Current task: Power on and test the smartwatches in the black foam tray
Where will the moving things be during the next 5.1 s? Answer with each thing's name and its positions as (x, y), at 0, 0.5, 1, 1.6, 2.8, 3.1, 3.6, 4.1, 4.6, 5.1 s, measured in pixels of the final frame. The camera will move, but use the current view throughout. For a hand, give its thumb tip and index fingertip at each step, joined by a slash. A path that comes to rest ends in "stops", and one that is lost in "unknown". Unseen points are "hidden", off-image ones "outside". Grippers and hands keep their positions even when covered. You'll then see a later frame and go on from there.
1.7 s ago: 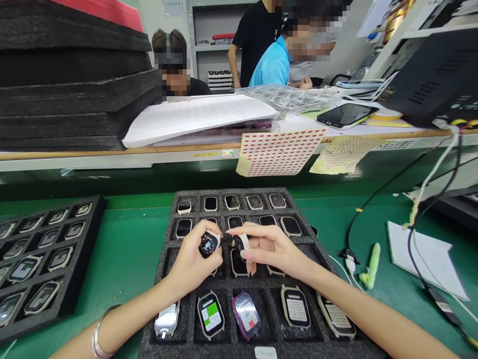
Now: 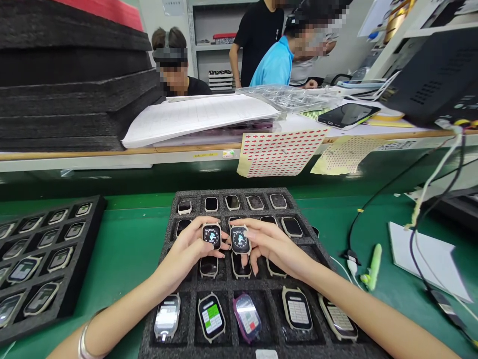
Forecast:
silver smartwatch body: (211, 236) (212, 241) (204, 245) (206, 250) (202, 250) (202, 248) (202, 247) (201, 246) (211, 239) (215, 244)
silver smartwatch body: (240, 239) (242, 242) (238, 245) (238, 249) (242, 248) (242, 248) (243, 246) (245, 247) (239, 241) (242, 245)
left hand: (215, 243)/(218, 223) (211, 247)/(219, 226) (217, 250)/(215, 240) (213, 255)/(215, 245) (209, 251)/(211, 244) (209, 251)/(211, 243) (208, 249)/(209, 241) (208, 248)/(209, 240) (214, 245)/(219, 222) (217, 248)/(224, 226)
right hand: (244, 234)/(230, 223) (242, 239)/(230, 219) (240, 247)/(228, 229) (240, 254)/(224, 228) (243, 256)/(226, 233) (243, 255)/(226, 233) (244, 253)/(227, 230) (244, 253)/(228, 230) (244, 236)/(229, 220) (243, 239)/(230, 220)

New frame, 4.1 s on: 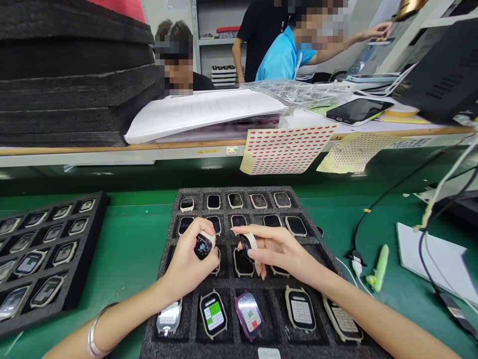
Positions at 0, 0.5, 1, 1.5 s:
silver smartwatch body: (204, 244) (214, 237) (218, 242) (210, 248)
left hand: (211, 246)/(213, 238) (217, 244)/(222, 220) (220, 247)/(227, 224) (218, 253)/(220, 243)
right hand: (248, 252)/(231, 228) (248, 235)/(232, 218) (247, 238)/(233, 218) (246, 250)/(232, 234)

